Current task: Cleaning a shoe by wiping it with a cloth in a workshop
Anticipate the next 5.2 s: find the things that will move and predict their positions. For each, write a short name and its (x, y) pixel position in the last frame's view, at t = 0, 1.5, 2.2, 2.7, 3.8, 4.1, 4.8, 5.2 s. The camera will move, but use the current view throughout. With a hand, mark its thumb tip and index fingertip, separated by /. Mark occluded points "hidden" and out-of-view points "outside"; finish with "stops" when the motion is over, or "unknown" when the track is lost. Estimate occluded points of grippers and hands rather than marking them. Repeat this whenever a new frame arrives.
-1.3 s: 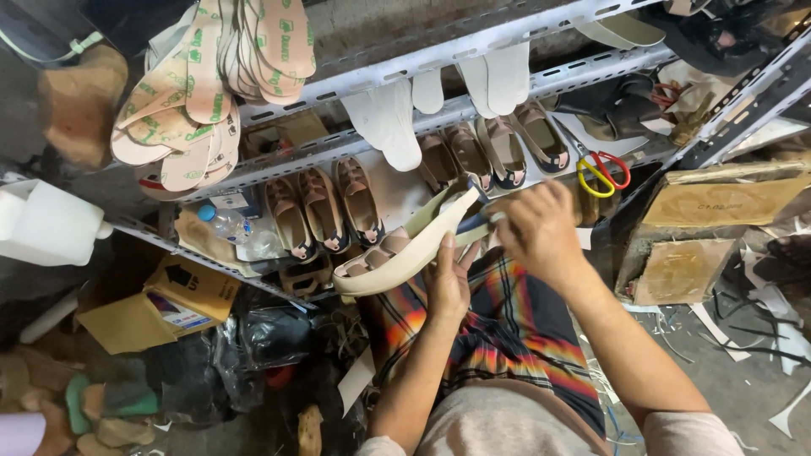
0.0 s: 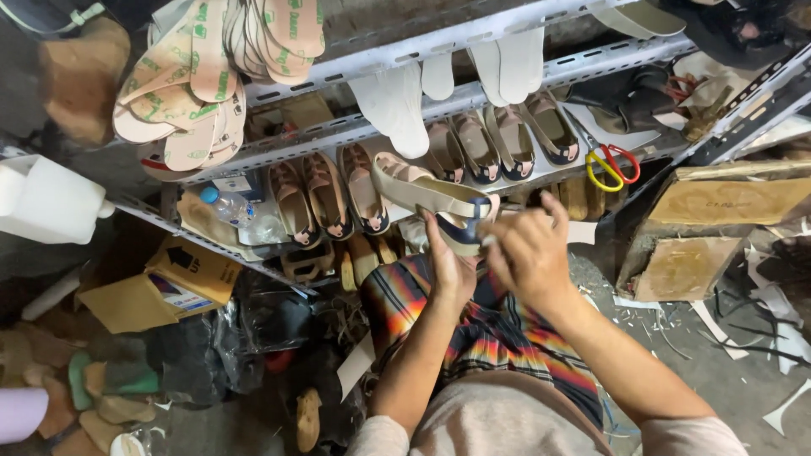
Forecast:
cream shoe with navy heel and pink straps: (437, 203) (449, 205) (456, 208) (448, 207) (459, 202) stops
small off-white cloth: (489, 239) (470, 239) (468, 252) (476, 238) (475, 239) (472, 242) (480, 230) (490, 238)
left hand: (420, 204)/(445, 199) (419, 207)/(461, 215) (433, 209)/(467, 212) (433, 215)/(465, 210) (422, 220)/(472, 218) (416, 229)/(468, 223) (398, 252)/(462, 230) (398, 258)/(457, 242)
right hand: (488, 242)/(482, 229) (472, 251)/(458, 235) (474, 262)/(465, 255) (479, 245)/(472, 234) (488, 246)/(472, 240) (483, 254)/(465, 247) (483, 268)/(464, 253) (496, 229)/(492, 208)

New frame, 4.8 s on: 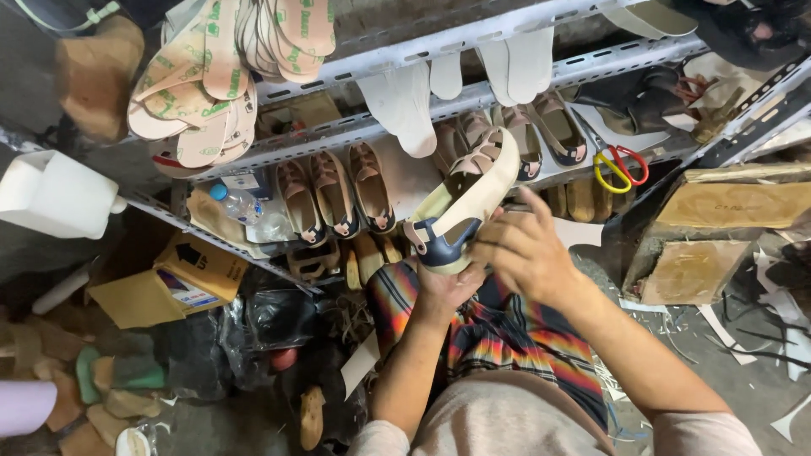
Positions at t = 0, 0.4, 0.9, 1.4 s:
right hand: (490, 266)/(471, 251) (504, 228)/(499, 207) (487, 243)/(482, 231) (486, 236)/(483, 232)

